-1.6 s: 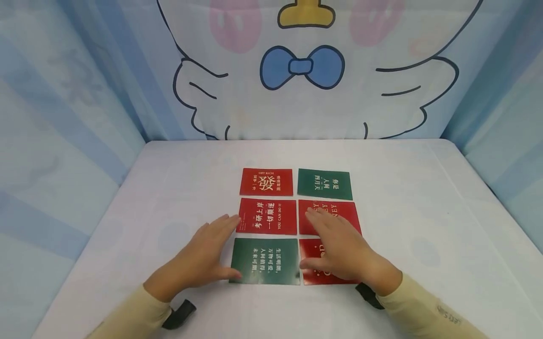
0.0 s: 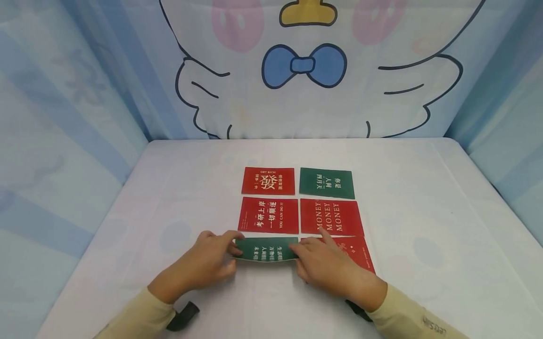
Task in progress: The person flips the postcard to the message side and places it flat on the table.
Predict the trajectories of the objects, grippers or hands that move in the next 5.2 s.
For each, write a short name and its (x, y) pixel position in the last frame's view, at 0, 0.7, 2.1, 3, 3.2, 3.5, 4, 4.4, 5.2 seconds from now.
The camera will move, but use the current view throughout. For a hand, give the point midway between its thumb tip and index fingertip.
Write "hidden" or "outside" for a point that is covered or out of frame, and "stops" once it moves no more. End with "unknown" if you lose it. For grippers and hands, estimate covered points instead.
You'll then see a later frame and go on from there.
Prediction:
green postcard with four lines of Chinese text: (267, 250) (266, 241) (267, 257) (266, 260) stops
left hand: (243, 251) (237, 234) (242, 250) (242, 254) (243, 251) (249, 226) (253, 215) (252, 220) (249, 211)
right hand: (295, 258) (298, 236) (292, 250) (291, 252) (293, 247) (296, 225) (291, 221) (292, 223) (291, 218)

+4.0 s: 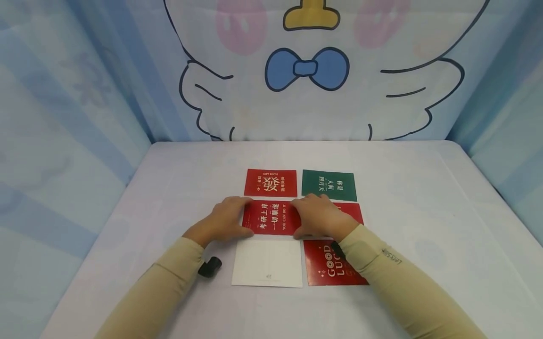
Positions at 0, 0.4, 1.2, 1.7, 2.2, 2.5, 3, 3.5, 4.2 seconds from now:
red postcard with white Chinese text: (271, 218) (272, 217) (271, 211) (268, 212) (266, 207) (268, 207) (269, 216) stops
left hand: (256, 216) (254, 222) (252, 212) (247, 212) (241, 197) (243, 198) (246, 208) (247, 213) (247, 214)
right hand: (294, 222) (295, 225) (293, 220) (294, 213) (294, 198) (292, 201) (291, 209) (291, 214) (291, 216)

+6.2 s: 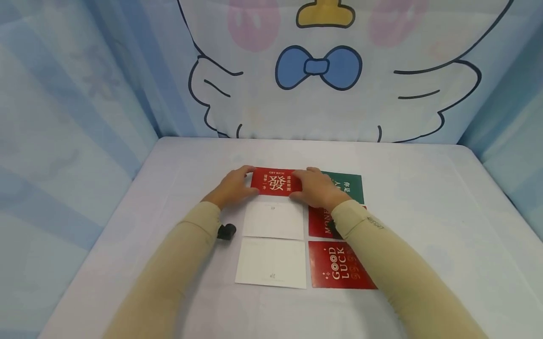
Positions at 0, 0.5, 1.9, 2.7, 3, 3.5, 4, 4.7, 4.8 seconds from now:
left hand: (259, 180) (259, 183) (260, 181) (249, 169) (250, 168) (258, 176) (258, 182) (258, 186) (258, 186)
right hand: (294, 185) (292, 186) (293, 184) (302, 164) (303, 166) (300, 175) (299, 183) stops

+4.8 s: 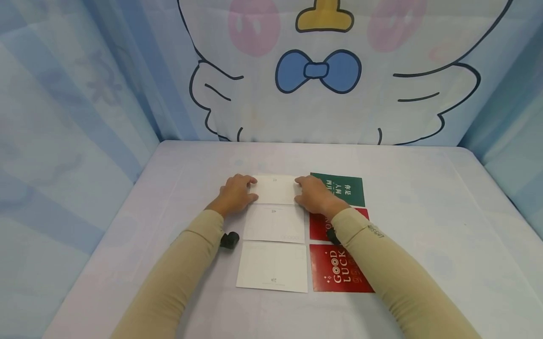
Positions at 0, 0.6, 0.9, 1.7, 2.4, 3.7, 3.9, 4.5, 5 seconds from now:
left hand: (258, 189) (259, 189) (261, 189) (314, 188) (319, 192) (313, 170) (314, 173) (314, 185) (313, 188)
right hand: (297, 188) (297, 188) (298, 190) (353, 191) (354, 194) (370, 171) (366, 175) (357, 182) (355, 187)

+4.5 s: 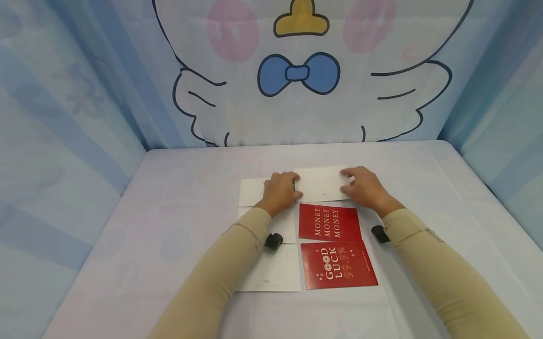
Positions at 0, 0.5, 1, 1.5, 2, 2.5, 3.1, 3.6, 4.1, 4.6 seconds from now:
red MONEY postcard: (328, 223) (328, 223) (328, 223) (328, 223) (328, 223) (328, 223) (330, 224) (332, 221) (334, 213) (334, 210)
left hand: (301, 185) (301, 188) (300, 189) (301, 189) (307, 192) (311, 223) (311, 225) (310, 217) (308, 210) (307, 200)
right hand: (343, 179) (341, 185) (341, 187) (340, 187) (341, 187) (346, 217) (347, 227) (348, 225) (353, 213) (362, 201)

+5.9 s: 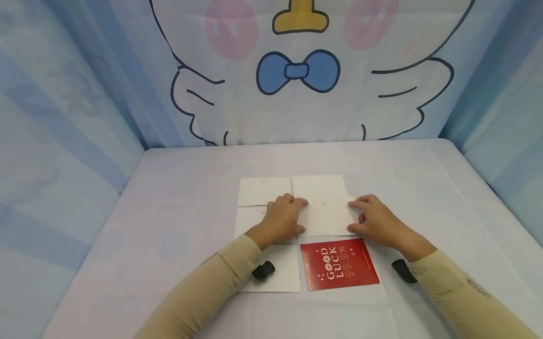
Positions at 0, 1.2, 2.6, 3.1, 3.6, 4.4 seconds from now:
red GOOD LUCK postcard: (339, 264) (339, 264) (339, 264) (340, 265) (341, 263) (340, 252)
left hand: (307, 214) (307, 222) (320, 262) (316, 275) (316, 271) (311, 247)
right hand: (349, 215) (348, 221) (356, 257) (355, 268) (357, 269) (366, 249)

